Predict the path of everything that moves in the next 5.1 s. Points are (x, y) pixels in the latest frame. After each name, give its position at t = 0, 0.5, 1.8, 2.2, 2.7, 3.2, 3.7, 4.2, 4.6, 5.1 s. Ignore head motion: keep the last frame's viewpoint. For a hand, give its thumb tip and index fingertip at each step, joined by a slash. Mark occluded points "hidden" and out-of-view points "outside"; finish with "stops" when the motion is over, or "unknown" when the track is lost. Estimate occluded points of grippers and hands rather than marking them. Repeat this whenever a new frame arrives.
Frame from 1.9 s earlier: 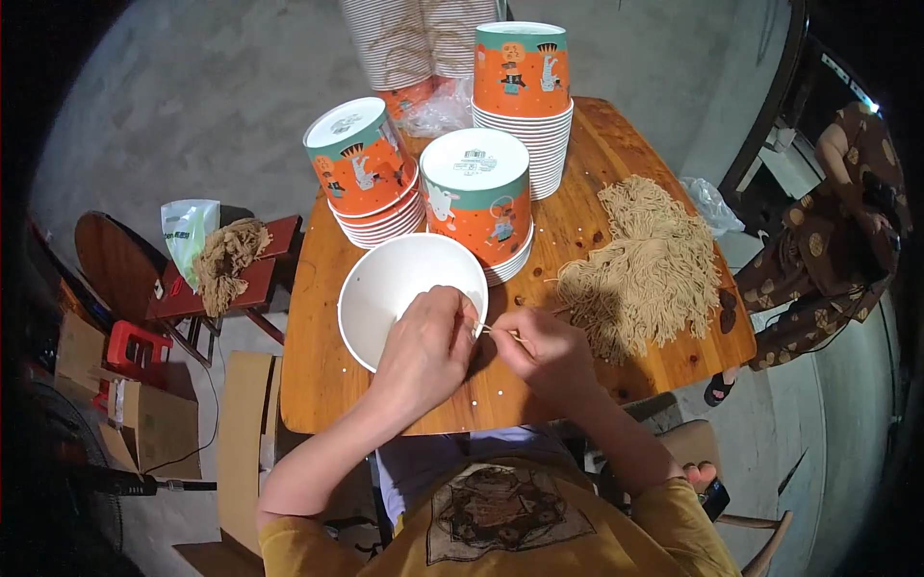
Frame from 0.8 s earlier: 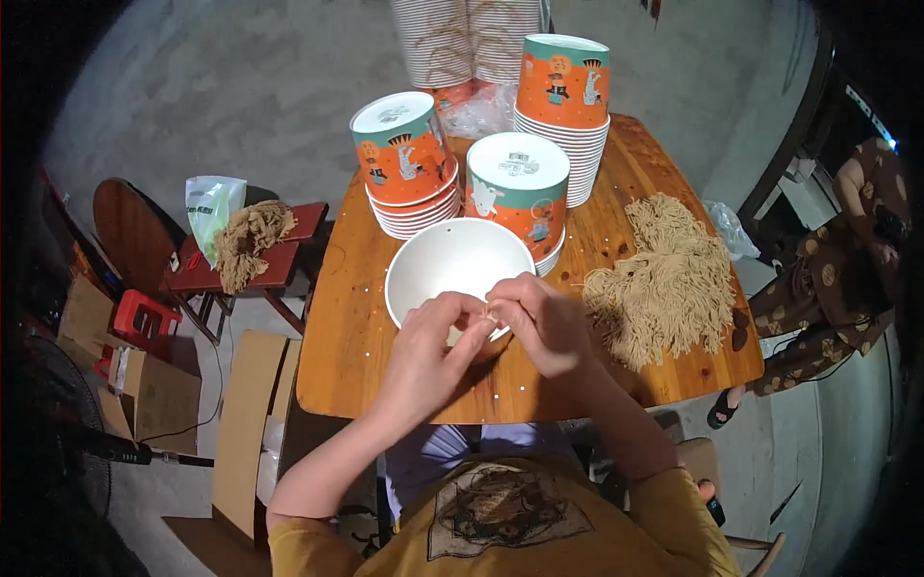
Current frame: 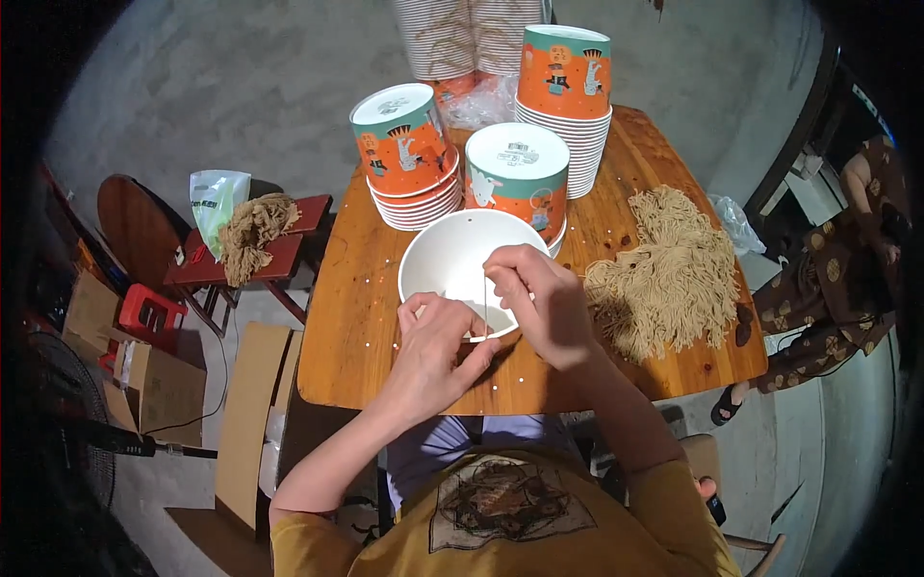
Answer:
orange paper bucket with white interior: (471, 277) (472, 276) (482, 275) (480, 271) (481, 273) (467, 272) (461, 279) (461, 286) (452, 276) (443, 296)
piece of tan twine: (485, 303) (479, 292) (477, 292) (479, 283) (471, 316) (451, 318) (418, 336) (411, 327) (525, 261) (522, 246)
left hand: (491, 350)/(478, 332) (491, 350)/(483, 335) (472, 354)/(470, 336) (459, 347)/(464, 333) (446, 354)/(452, 341) (426, 347)/(431, 340) (408, 352)/(411, 343) (400, 337)/(399, 336) (376, 302)/(383, 300) (376, 288)/(374, 294)
right hand: (495, 275)/(498, 268) (486, 267)/(494, 264) (485, 267)/(495, 267) (484, 267)/(486, 256) (477, 302)/(481, 291) (469, 314)/(471, 301) (432, 344)/(441, 320) (435, 324)/(448, 332) (606, 236)/(594, 238) (646, 244)/(636, 218)

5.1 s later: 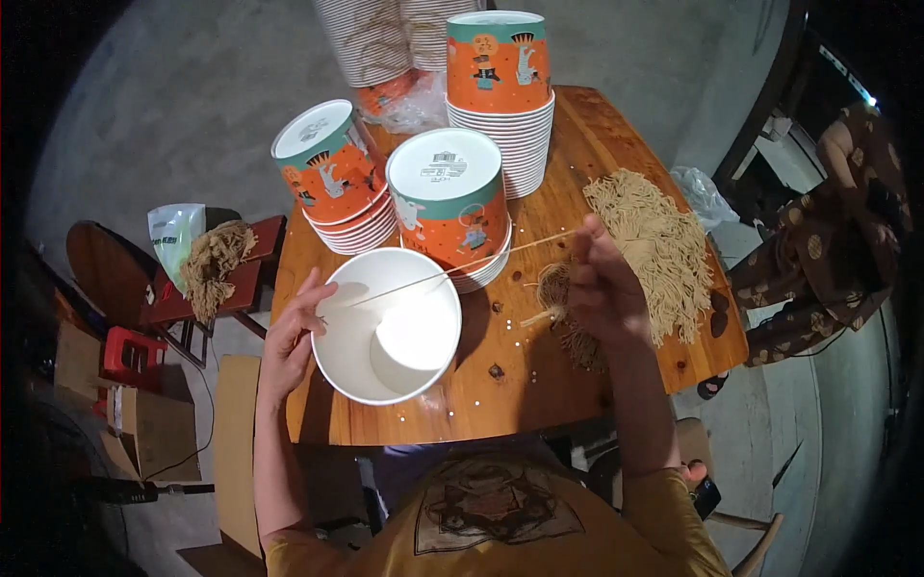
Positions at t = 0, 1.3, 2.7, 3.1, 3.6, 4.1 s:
orange paper bucket with white interior: (385, 326) (377, 332) (381, 308) stops
piece of tan twine: (455, 270) (423, 335) (467, 294) (455, 307) stops
left hand: (319, 327)/(317, 334) (460, 399)/(489, 347) (387, 382)/(376, 378) (431, 413)/(434, 365) (439, 426)/(453, 393) (442, 408)/(447, 392)
right hand: (595, 251)/(582, 222) (493, 379)/(503, 370) (669, 293)/(648, 300) (516, 386)/(519, 372) (487, 408)/(486, 401) (469, 399)/(476, 390)

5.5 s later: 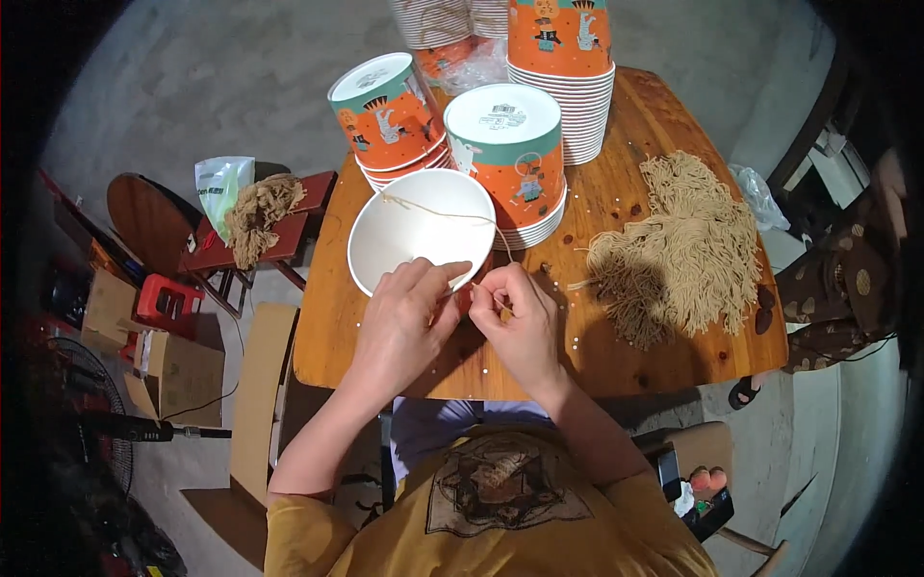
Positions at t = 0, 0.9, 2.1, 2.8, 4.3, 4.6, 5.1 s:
orange paper bucket with white interior: (422, 239) (423, 237) (433, 247) (442, 253) stops
piece of tan twine: (491, 225) (490, 221) (481, 226) (464, 225) (508, 241) (512, 240) (507, 249)
left hand: (455, 302)/(460, 270) (460, 260)/(452, 265) (481, 286)/(493, 271) (506, 280)/(508, 267) (510, 280)/(516, 273) (509, 276)/(519, 265) (507, 286)/(511, 268)
right hand: (478, 295)/(490, 291) (485, 296)/(492, 289) (509, 269)/(512, 273) (492, 262)/(500, 249) (522, 292)/(537, 282) (508, 300)/(523, 289) (529, 303)/(535, 282)

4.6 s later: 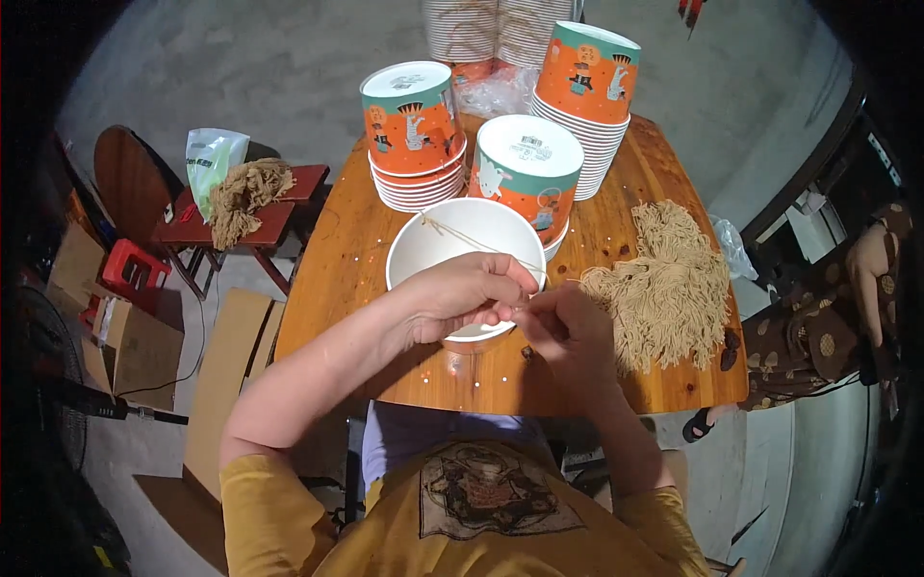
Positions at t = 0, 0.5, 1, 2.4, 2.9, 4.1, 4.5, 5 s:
piece of tan twine: (525, 265) (519, 273) (525, 262) (503, 263) (505, 265) (510, 264) stops
left hand: (519, 298)/(528, 290) (515, 308)/(520, 291) (515, 301)/(522, 275) (506, 297)/(508, 296) (510, 313)/(505, 311) (493, 305)/(499, 288) (497, 315)/(495, 302) (499, 305)/(490, 304)
right hand: (515, 320)/(530, 311) (532, 325)/(540, 306) (535, 307)/(538, 297) (521, 300)/(525, 303) (518, 308)/(525, 308) (517, 315)/(529, 310) stops

